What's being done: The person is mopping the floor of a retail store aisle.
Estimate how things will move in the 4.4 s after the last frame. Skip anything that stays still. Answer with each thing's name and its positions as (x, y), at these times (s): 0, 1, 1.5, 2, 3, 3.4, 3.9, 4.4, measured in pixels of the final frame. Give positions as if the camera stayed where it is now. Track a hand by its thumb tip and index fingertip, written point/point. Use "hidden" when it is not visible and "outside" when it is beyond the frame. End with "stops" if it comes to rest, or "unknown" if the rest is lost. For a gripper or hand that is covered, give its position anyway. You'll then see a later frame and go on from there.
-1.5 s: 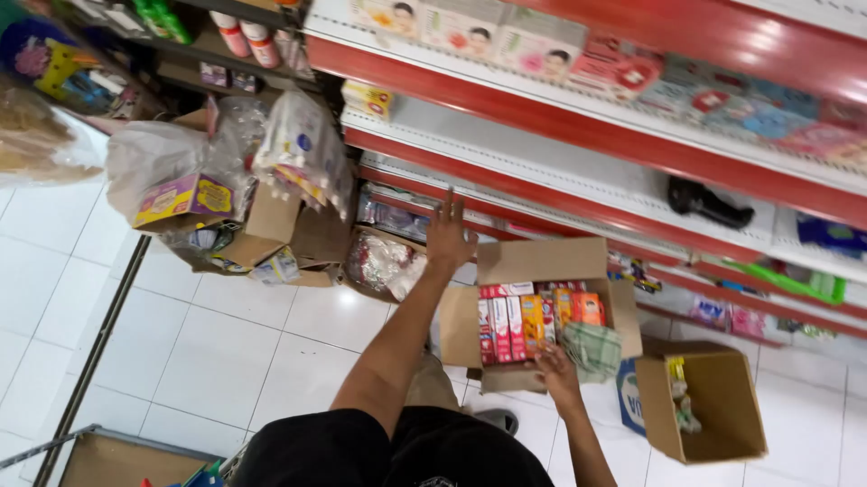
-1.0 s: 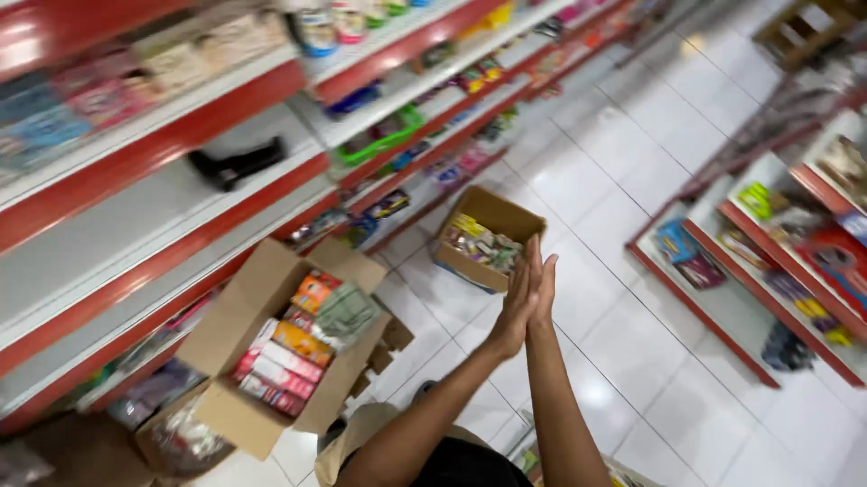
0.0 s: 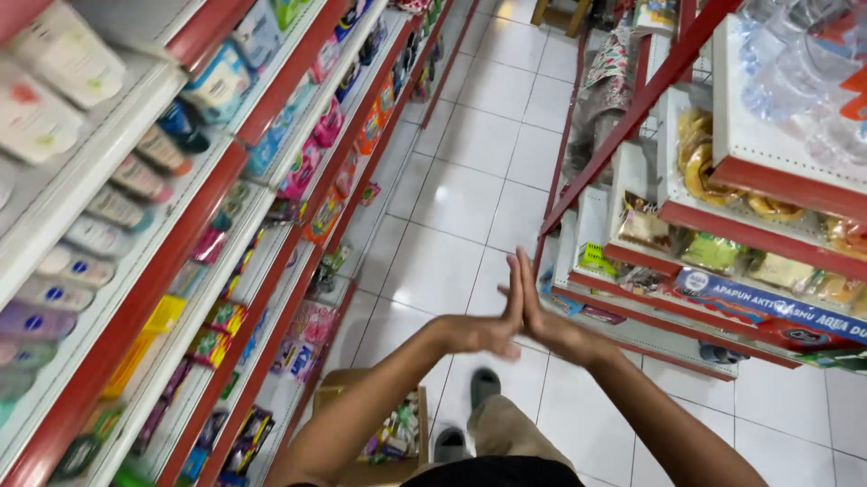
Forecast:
left hand: (526, 352)/(512, 265) outside outside outside outside outside outside outside
right hand: (541, 320)/(525, 251) outside outside outside outside outside outside outside

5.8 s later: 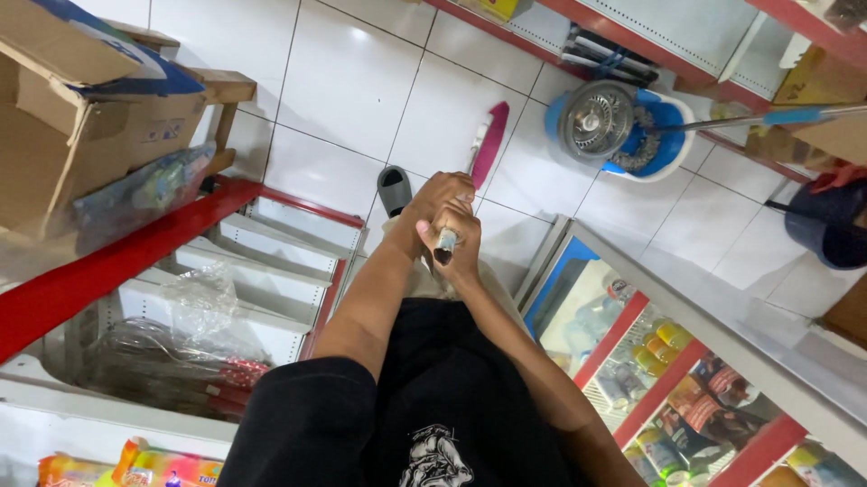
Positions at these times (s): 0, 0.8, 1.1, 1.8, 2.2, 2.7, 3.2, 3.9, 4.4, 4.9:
broom with pink bristles and patterned white handle: (467, 173) (530, 213) (480, 199) (503, 176) (438, 138) (473, 166) (355, 107) (257, 155) (268, 131) (429, 222)
left hand: (466, 207)/(463, 202) (545, 258)/(536, 255) (489, 238)/(485, 235) (503, 233)/(497, 228) (470, 186)/(454, 184) (486, 209)/(473, 196) (404, 144)/(388, 143) (278, 107)/(289, 124) (271, 71)/(289, 94) (408, 186)/(420, 187)
right hand: (417, 220)/(445, 237) (498, 262)/(503, 266) (464, 256)/(472, 264) (455, 245)/(465, 261) (438, 211)/(454, 235) (425, 200)/(447, 216) (350, 153)/(376, 174) (226, 140)/(245, 127) (241, 128)/(262, 94) (417, 214)/(412, 184)

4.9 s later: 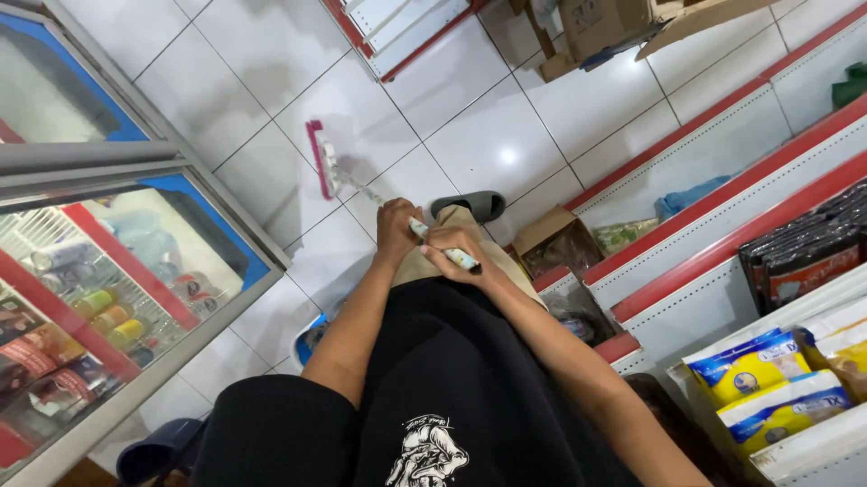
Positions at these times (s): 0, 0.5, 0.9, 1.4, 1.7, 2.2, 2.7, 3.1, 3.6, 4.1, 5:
broom with pink bristles and patterned white handle: (379, 202) (498, 174) (598, 144) (685, 157) (692, 202) (738, 155) (858, 78) outside outside outside outside
left hand: (424, 213)/(418, 222) (530, 196)/(514, 203) (602, 175)/(585, 179) (685, 218)/(659, 214) (652, 276)/(642, 259) (663, 199)/(662, 187) (749, 139)/(750, 122) (859, 133)/(848, 117) (778, 152)/(781, 142) (864, 87)/outside outside
right hand: (422, 246)/(445, 255) (525, 221)/(537, 240) (585, 202)/(605, 214) (721, 225)/(724, 259) (793, 266)/(768, 286) (811, 158)/(802, 182) outside outside outside outside outside

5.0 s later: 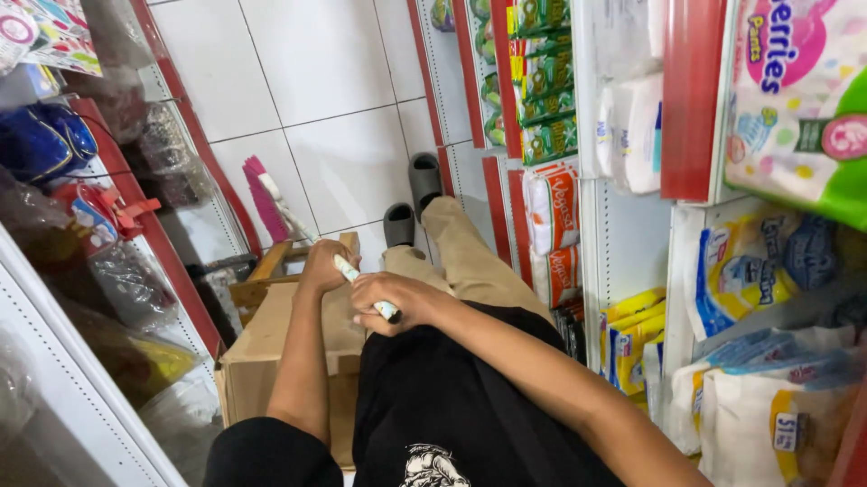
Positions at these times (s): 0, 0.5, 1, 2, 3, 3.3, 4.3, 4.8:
broom with pink bristles and patterned white handle: (314, 241) (337, 62) outside outside outside outside outside outside
left hand: (358, 256)/(343, 258) (363, 98)/(359, 111) outside outside (314, 23)/(291, 19) outside outside outside
right hand: (360, 321)/(385, 311) (347, 202)/(349, 178) outside outside outside outside outside outside

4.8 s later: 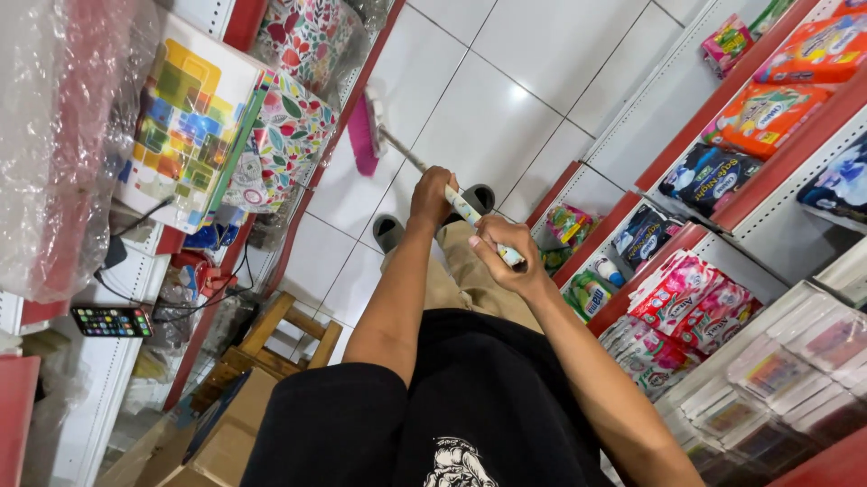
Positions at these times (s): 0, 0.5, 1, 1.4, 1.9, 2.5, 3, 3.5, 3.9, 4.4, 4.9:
broom with pink bristles and patterned white handle: (423, 168) (487, 106) (446, 185) (452, 173) (506, 71) outside outside outside (629, 220) (561, 211) (696, 24)
left hand: (452, 175)/(449, 181) (494, 128)/(488, 134) (493, 173)/(484, 193) (484, 164)/(475, 180) (524, 74)/(512, 95) (561, 16)/(544, 43) outside (640, 82)/(626, 77) (561, 251)/(569, 249) (509, 229)/(513, 231) (601, 78)/(604, 48)
right hand: (473, 239)/(499, 255) (421, 257)/(455, 266) (578, 255)/(589, 249) (511, 230)/(540, 247) (483, 178)/(520, 190) outside/(696, 5) outside (755, 39)/(767, 98) (700, 230)/(653, 252) (658, 182)/(619, 192) outside

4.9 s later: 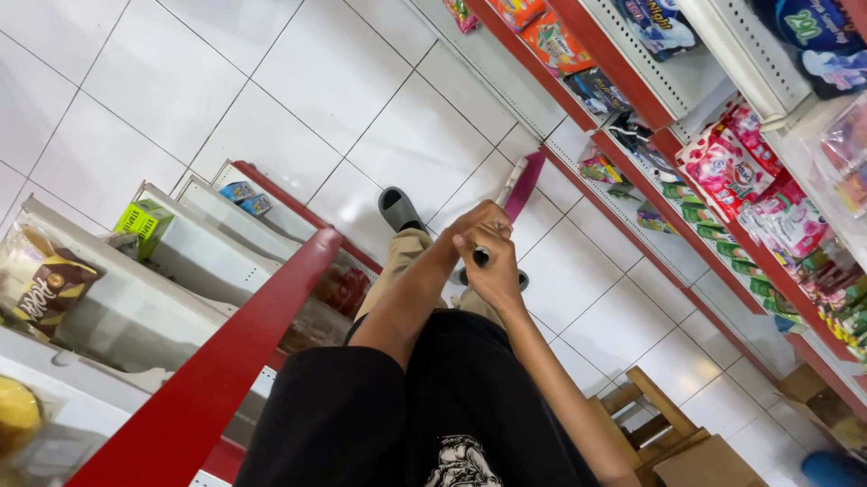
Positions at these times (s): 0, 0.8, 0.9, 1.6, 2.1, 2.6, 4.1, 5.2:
broom with pink bristles and patterned white handle: (499, 206) (506, 217) (491, 212) (365, 154) (407, 145) (439, 157) outside (126, 2)
left hand: (506, 232)/(487, 231) (538, 247)/(528, 246) (518, 243)/(500, 245) (415, 197)/(404, 193) (469, 202)/(479, 191) (471, 190)/(458, 184) outside/(265, 15) outside
right hand: (455, 237)/(463, 251) (486, 238)/(497, 265) (459, 235)/(472, 258) (359, 211)/(387, 228) (443, 187)/(454, 233) (389, 184)/(411, 212) outside outside

